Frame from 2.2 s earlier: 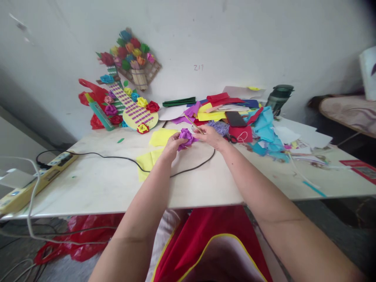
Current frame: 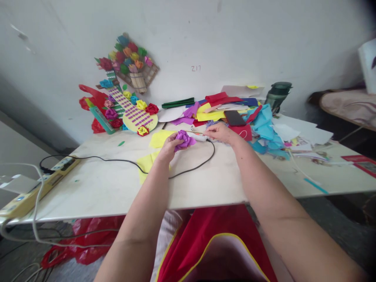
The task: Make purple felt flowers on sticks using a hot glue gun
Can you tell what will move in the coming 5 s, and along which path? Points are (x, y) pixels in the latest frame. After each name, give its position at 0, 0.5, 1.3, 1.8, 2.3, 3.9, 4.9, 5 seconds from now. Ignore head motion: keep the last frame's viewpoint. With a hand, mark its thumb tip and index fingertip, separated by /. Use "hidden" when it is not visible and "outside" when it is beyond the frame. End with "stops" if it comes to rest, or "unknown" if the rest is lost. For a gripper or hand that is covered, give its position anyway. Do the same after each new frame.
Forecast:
purple felt flower: (183, 139) (183, 139) (188, 142) (190, 143) (188, 145) stops
thin wooden stick: (196, 132) (196, 133) (194, 132) (192, 134) (189, 136) stops
left hand: (185, 142)/(185, 135) (184, 142)/(183, 136) (188, 145)/(189, 137) (191, 148)/(193, 139) (186, 137)/(188, 141) unknown
right hand: (203, 134)/(207, 139) (203, 134)/(207, 138) (200, 135)/(196, 133) (197, 136)/(189, 133) (195, 138)/(186, 136) (189, 139)/(187, 139) stops

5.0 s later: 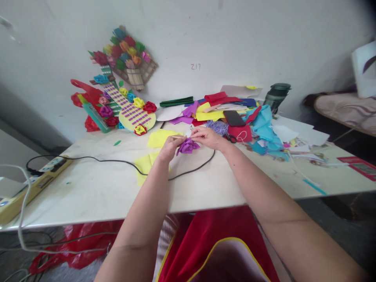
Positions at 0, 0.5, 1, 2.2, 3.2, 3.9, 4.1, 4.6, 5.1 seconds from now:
purple felt flower: (187, 146) (189, 145) (185, 139) (180, 135) (189, 141) (188, 139) stops
thin wooden stick: (189, 138) (190, 137) (188, 132) (182, 124) (190, 135) (190, 132) (192, 130) (187, 129) (187, 130)
white hot glue gun: hidden hidden (197, 134) (210, 117) (201, 119) (202, 118) (206, 120) (207, 125) (207, 126)
left hand: (187, 137)/(180, 146) (186, 134)/(178, 145) (184, 132)/(180, 142) (175, 130)/(175, 140) (187, 136)/(187, 141) (184, 134)/(184, 141) stops
right hand: (191, 140)/(189, 142) (192, 138)/(189, 140) (196, 130)/(191, 125) (204, 125)/(206, 126) (195, 130)/(198, 134) (195, 129)/(198, 129) (200, 129)/(203, 133) (203, 132)/(205, 138) (203, 133)/(206, 141)

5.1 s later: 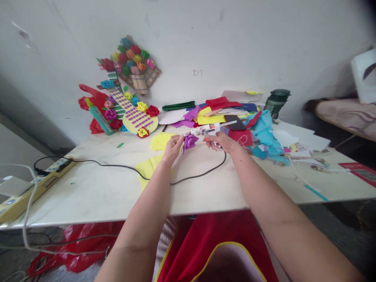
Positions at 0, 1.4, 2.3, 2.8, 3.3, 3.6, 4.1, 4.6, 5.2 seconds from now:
purple felt flower: (190, 141) (185, 140) (185, 140) (185, 140) (179, 136) (176, 134) (184, 142) (190, 148) (191, 146)
thin wooden stick: (188, 133) (184, 134) (184, 134) (184, 133) (184, 125) (183, 120) (191, 134) (190, 141) (190, 139)
white hot glue gun: (208, 130) (205, 131) (205, 130) (207, 129) (207, 131) (195, 136) (201, 141) stops
right hand: (204, 137)/(207, 145) (201, 140)/(203, 137) (201, 140)/(203, 136) (203, 138)/(207, 137) (202, 137)/(206, 132) (202, 143)/(199, 135) (198, 133)/(198, 127) (196, 142)/(190, 140) (195, 141)/(190, 141)

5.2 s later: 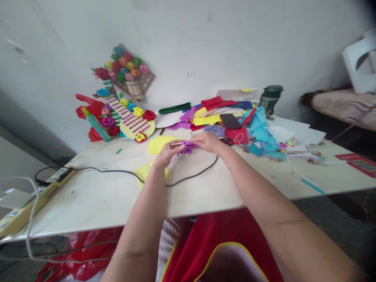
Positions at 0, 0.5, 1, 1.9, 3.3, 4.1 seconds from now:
purple felt flower: (187, 147) (185, 144) (185, 144) (182, 143) stops
thin wooden stick: (186, 141) (185, 139) (186, 139) (189, 138) (194, 137) (195, 139)
right hand: (191, 142)/(186, 143) (191, 140)/(185, 139) (192, 139)/(185, 139) (191, 138)/(190, 138) (200, 135)/(199, 137) (200, 136)/(206, 142)

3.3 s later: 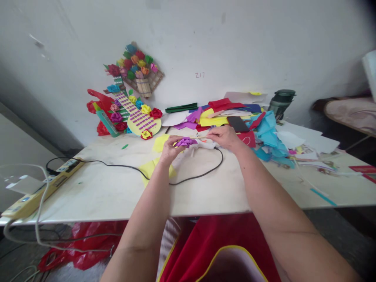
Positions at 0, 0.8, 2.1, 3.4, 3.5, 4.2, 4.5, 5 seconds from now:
thin wooden stick: (200, 138) (201, 140) (200, 139) (198, 124) (199, 123) (198, 125) (200, 124) (201, 132)
right hand: (206, 136)/(206, 138) (206, 137)/(212, 143) (205, 138)/(209, 143) (196, 137)/(198, 141) (198, 136)/(199, 139) (200, 140)/(201, 143) (200, 136)/(203, 139) (204, 134)/(209, 140)

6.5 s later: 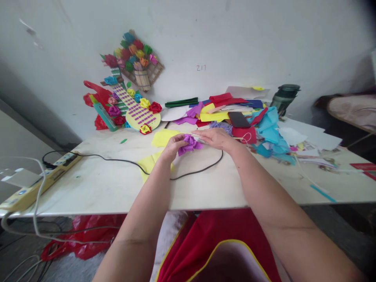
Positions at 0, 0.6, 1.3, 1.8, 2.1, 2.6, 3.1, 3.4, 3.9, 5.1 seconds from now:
left hand: (189, 144)/(190, 139) (189, 145)/(191, 140) (190, 147)/(191, 142) (186, 138)/(185, 142) (188, 139)/(183, 144) (189, 139)/(185, 144) (190, 140)/(187, 144) (191, 141)/(188, 145) (189, 137)/(184, 145) (193, 138)/(189, 143)
right hand: (201, 138)/(191, 133) (202, 138)/(193, 131) (198, 140)/(188, 135) (197, 140)/(187, 135) (197, 141)/(187, 136) (196, 142)/(186, 138) (192, 139)/(189, 139) stops

